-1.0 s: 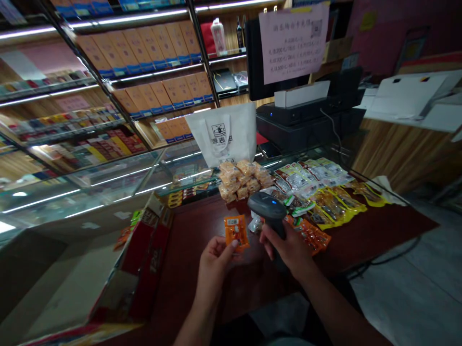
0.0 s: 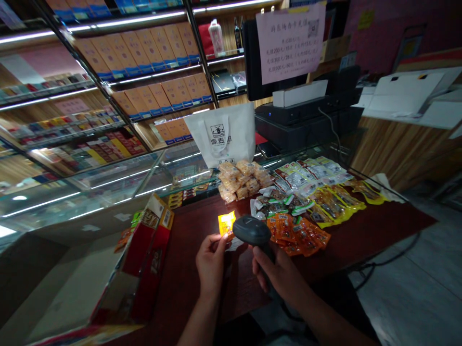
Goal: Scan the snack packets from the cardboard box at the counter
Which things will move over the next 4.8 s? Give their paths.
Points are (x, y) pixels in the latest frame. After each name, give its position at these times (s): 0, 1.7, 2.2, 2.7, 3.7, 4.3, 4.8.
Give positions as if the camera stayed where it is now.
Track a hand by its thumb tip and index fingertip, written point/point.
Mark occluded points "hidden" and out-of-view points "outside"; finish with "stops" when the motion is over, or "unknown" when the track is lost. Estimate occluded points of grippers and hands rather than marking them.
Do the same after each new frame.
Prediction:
black handheld barcode scanner: (256, 238) (284, 232) (282, 235) (279, 238) (291, 229) (285, 230) (283, 230)
orange snack packet: (227, 226) (263, 227) stops
orange snack packet: hidden hidden hidden (88, 238) (257, 250) (258, 253) (255, 256)
left hand: (228, 235)/(225, 237) (106, 221)/(106, 234) (139, 232)/(139, 230) (105, 227)/(103, 234) (256, 262)/(250, 262) (251, 267)/(245, 264) (244, 274)/(253, 277)
right hand: (253, 247)/(253, 257) (283, 236)/(282, 260) unknown

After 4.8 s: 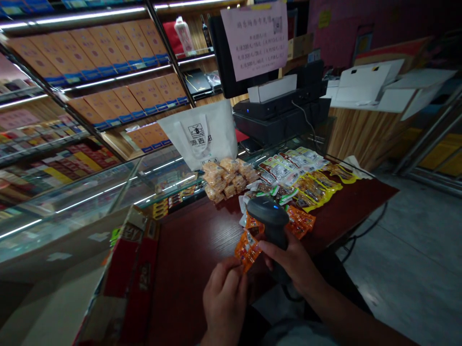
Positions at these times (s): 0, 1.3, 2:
black handheld barcode scanner: (271, 221) (259, 228) (258, 234)
orange snack packet: (248, 251) (219, 234) (221, 232)
left hand: (239, 271)/(248, 272) (220, 247)/(216, 253) (224, 246)/(220, 252)
right hand: (258, 242)/(262, 235) (253, 241)/(254, 250) (253, 246)/(252, 252)

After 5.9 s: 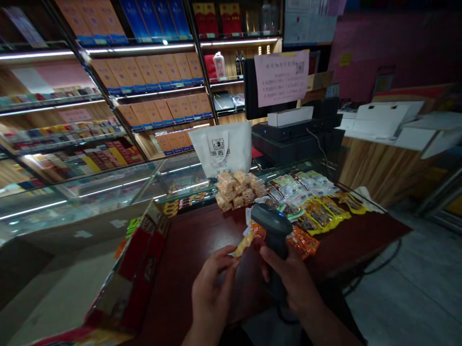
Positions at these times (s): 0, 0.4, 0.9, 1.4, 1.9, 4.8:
black handheld barcode scanner: (274, 229) (268, 218) (250, 244) (252, 244) (321, 214) hidden
orange snack packet: (243, 245) (230, 237) (217, 232) (219, 233) (263, 232) (250, 233)
left hand: (233, 265)/(236, 267) (224, 248)/(220, 254) (214, 247)/(211, 249) (217, 246)/(213, 249) (262, 244)/(255, 249) (114, 216)/(114, 221)
right hand: (259, 245)/(264, 248) (257, 231)/(257, 237) (242, 259)/(243, 272) (245, 257)/(244, 267) (312, 217)/(305, 219) unknown

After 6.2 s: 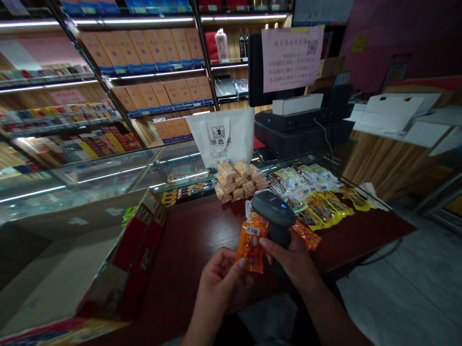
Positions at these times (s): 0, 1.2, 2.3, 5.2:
black handheld barcode scanner: (276, 218) (267, 242) (340, 230) hidden
orange snack packet: (251, 247) (230, 231) (266, 217) hidden
left hand: (247, 258)/(240, 264) (233, 246)/(227, 250) (267, 219)/(257, 219) (200, 271)/(210, 249)
right hand: (259, 236)/(266, 236) (262, 254)/(259, 262) (335, 232)/(321, 231) unknown

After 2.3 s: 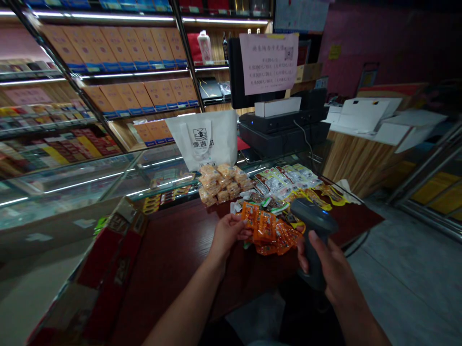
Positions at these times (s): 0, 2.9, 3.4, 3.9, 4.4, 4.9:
black handheld barcode scanner: (315, 228) hidden (279, 243) (277, 245) (276, 255) (264, 267)
green snack packet: hidden (187, 273) (241, 283) (242, 284) (217, 246) (218, 241)
left hand: (250, 222)/(241, 222) (174, 282)/(185, 258) (219, 306)/(205, 265) (227, 287)/(225, 284) (206, 258)/(202, 256) (207, 254)/(203, 252)

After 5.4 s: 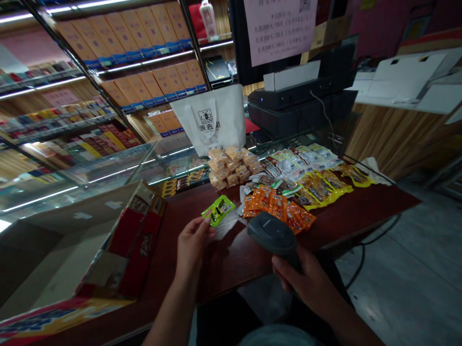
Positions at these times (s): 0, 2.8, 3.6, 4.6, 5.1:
black handheld barcode scanner: (276, 239) (242, 245) (269, 215) (270, 214) (278, 208)
green snack packet: (218, 210) (231, 198) stops
green snack packet: hidden (123, 194) (237, 254) (237, 239) (245, 240)
left hand: (212, 219)/(209, 219) (106, 201)/(95, 206) (213, 242)/(213, 227) (233, 241)/(235, 233) (231, 247)/(233, 247)
right hand: (270, 256)/(277, 265) (234, 262)/(242, 264) (251, 238)/(259, 232) (253, 234)/(261, 231) (260, 227)/(268, 226)

